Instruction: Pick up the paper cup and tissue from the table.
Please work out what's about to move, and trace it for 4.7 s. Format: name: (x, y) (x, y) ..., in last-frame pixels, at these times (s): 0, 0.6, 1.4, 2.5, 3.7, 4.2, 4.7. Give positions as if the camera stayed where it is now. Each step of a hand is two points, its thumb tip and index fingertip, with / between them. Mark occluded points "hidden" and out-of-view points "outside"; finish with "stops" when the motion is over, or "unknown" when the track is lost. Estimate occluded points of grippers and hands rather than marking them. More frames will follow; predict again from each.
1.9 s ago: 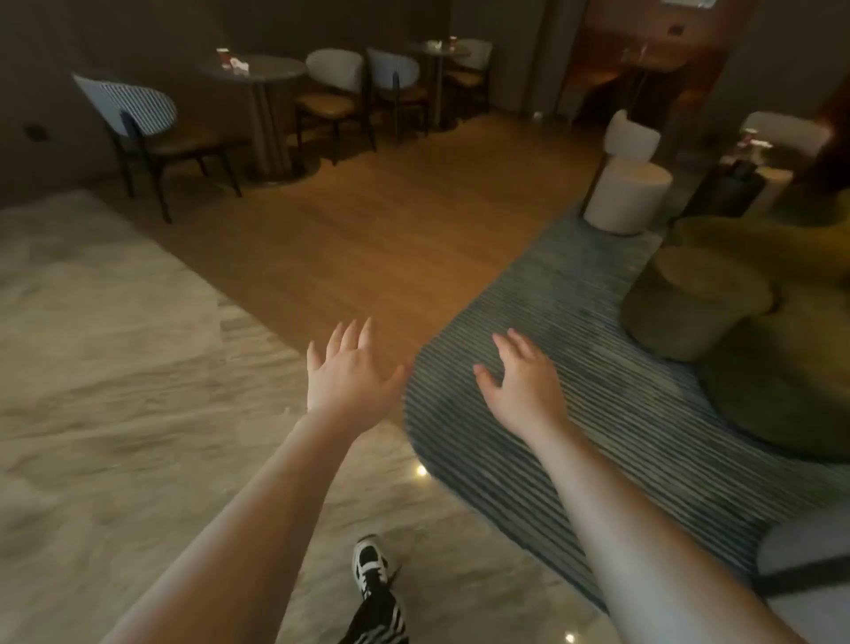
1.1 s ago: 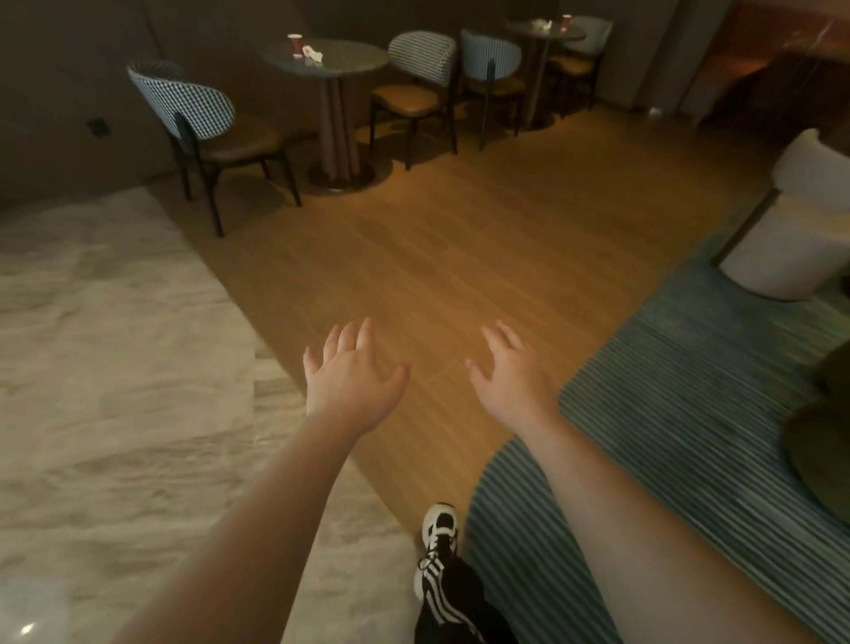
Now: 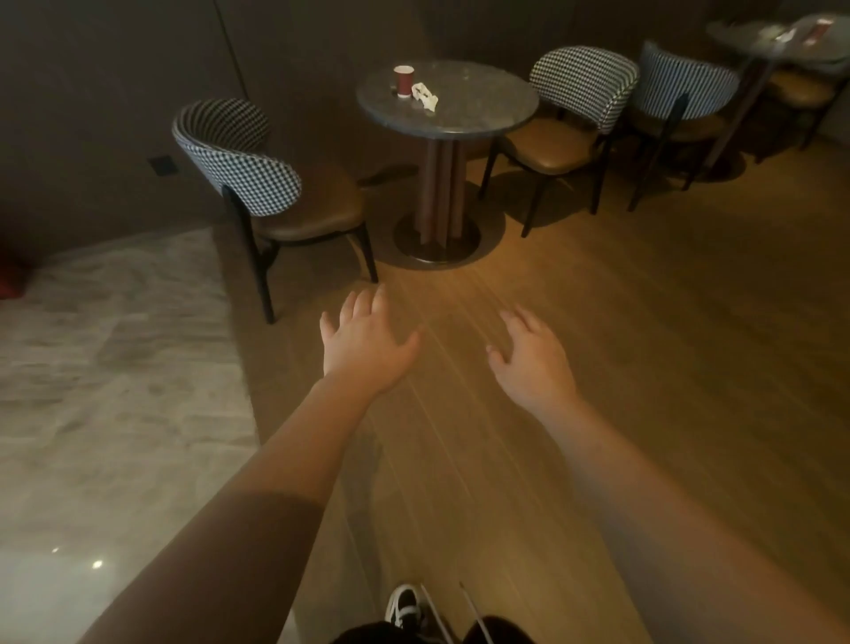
red paper cup: (404, 81) (404, 81) (404, 81) (405, 79) (391, 80) (428, 60) (476, 65)
crumpled white tissue: (425, 96) (425, 96) (425, 96) (425, 87) (412, 86) (454, 60) (497, 66)
left hand: (419, 322)/(380, 280) (457, 132)/(432, 119) (405, 73)/(389, 65) (417, 72)/(396, 65) (401, 72)/(383, 65) (436, 55)/(422, 45) (477, 63)/(473, 49)
right hand: (488, 343)/(504, 306) (499, 138)/(506, 122) (439, 76)/(442, 69) (432, 93)/(430, 95) (413, 86)/(413, 87) (453, 62)/(456, 60) (494, 68)/(501, 66)

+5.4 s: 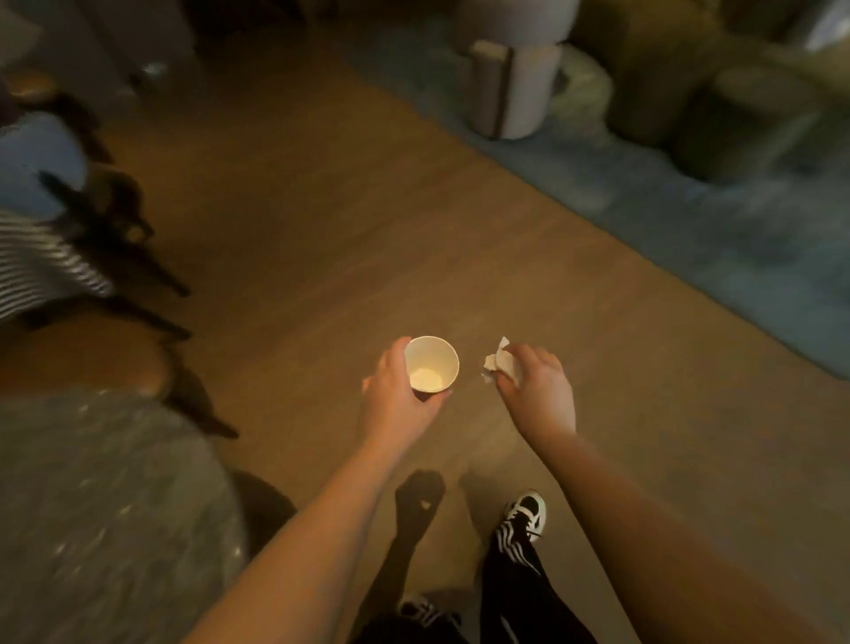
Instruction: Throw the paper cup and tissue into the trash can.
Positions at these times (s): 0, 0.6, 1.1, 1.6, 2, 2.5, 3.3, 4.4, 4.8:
red paper cup: (430, 365) outside outside outside outside outside outside outside outside
crumpled white tissue: (501, 361) outside outside outside outside outside outside outside outside
left hand: (449, 387)/(410, 339) outside outside outside outside outside outside outside outside
right hand: (493, 370)/(506, 358) outside outside outside outside outside outside outside outside

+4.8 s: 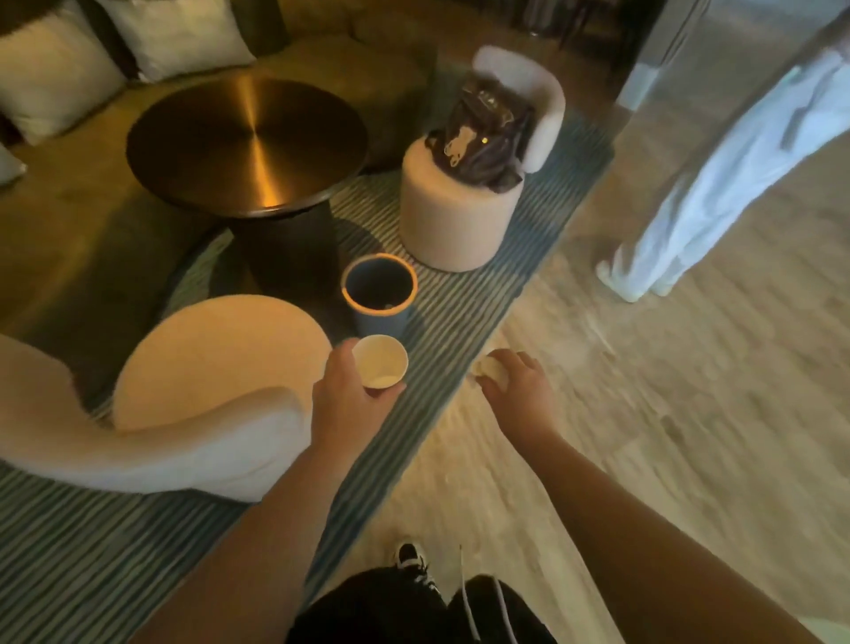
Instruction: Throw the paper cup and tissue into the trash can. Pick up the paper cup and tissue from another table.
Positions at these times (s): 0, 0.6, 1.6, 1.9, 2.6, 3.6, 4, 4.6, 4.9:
red paper cup: (380, 363) (370, 228) (369, 251) (369, 251) (369, 251) hidden hidden hidden hidden
crumpled white tissue: (489, 370) (436, 187) (390, 237) (382, 246) (382, 246) hidden hidden hidden hidden
left hand: (406, 384)/(362, 341) (392, 228)/(358, 213) (372, 261)/(346, 273) (369, 249)/(345, 257) (366, 196)/(335, 200) (351, 401)/(328, 460) outside outside outside
right hand: (477, 377)/(484, 359) (432, 212)/(430, 205) (392, 251)/(391, 244) (397, 252)/(393, 238) (404, 177)/(394, 165) (319, 349)/(277, 354) (70, 587)/(16, 587) outside outside

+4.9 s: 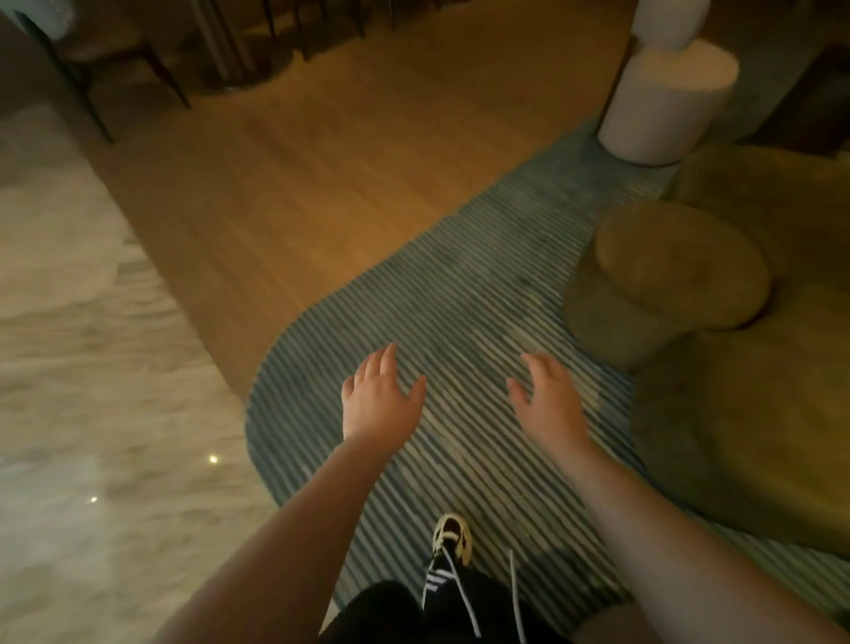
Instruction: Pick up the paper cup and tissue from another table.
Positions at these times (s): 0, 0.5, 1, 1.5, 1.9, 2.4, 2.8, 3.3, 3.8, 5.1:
left hand: (422, 372)/(390, 340) (443, 176)/(422, 162) (477, 48)/(464, 39) outside outside outside outside outside outside outside
right hand: (512, 378)/(525, 355) (502, 193)/(515, 186) (522, 60)/(536, 59) outside outside outside outside outside outside outside

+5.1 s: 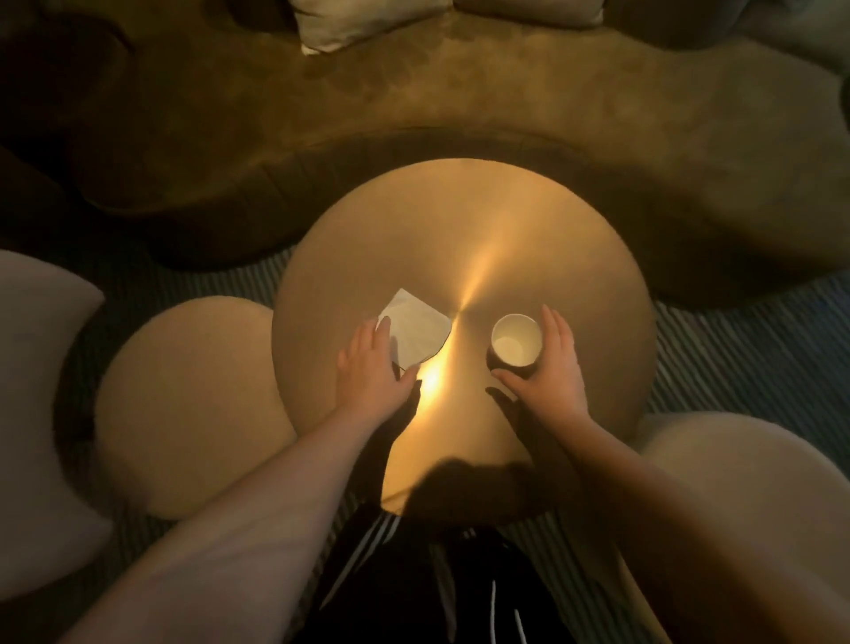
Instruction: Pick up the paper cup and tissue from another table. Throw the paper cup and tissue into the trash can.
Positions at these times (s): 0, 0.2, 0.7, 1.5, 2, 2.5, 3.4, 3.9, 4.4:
red paper cup: (515, 343) (512, 345) (520, 354) outside outside outside outside outside outside
white tissue: (414, 328) (419, 324) (435, 340) (741, 627) outside outside outside outside outside
left hand: (418, 360)/(386, 315) (428, 354)/(400, 301) (424, 344)/(422, 336) outside/(741, 622) outside outside outside outside outside
right hand: (493, 370)/(543, 306) (489, 361)/(538, 315) (495, 363)/(544, 334) outside outside outside outside outside outside

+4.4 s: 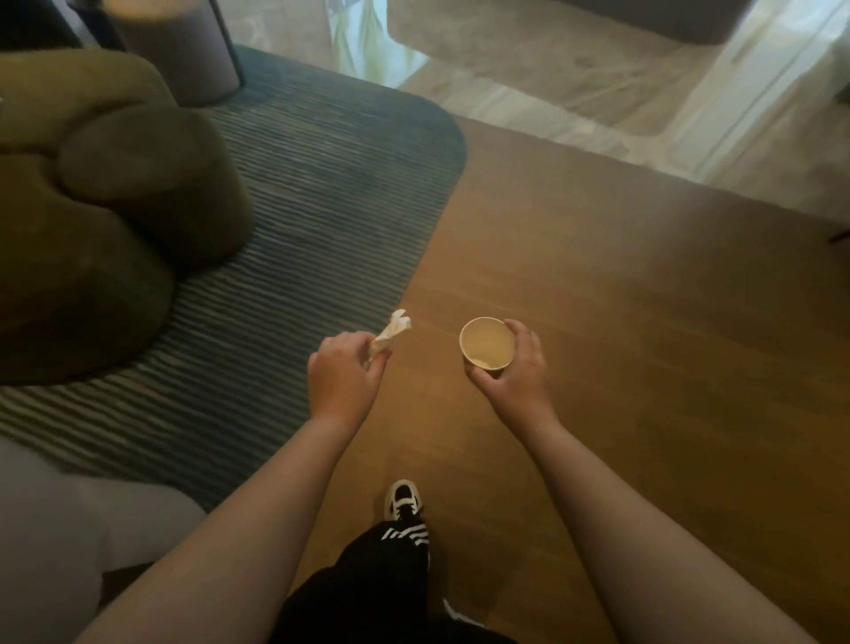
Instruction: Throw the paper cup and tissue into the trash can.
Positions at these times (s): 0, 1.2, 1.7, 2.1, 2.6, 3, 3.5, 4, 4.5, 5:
red paper cup: (487, 344) (645, 85) (646, 10) outside outside outside outside outside outside outside
white tissue: (390, 331) (583, 64) (592, 2) outside outside outside outside outside outside outside
left hand: (386, 344)/(378, 346) (582, 68)/(573, 75) (590, 7)/(584, 12) outside outside outside outside outside outside outside
right hand: (467, 361)/(504, 317) (633, 93)/(657, 71) (636, 17)/outside outside outside outside outside outside outside outside

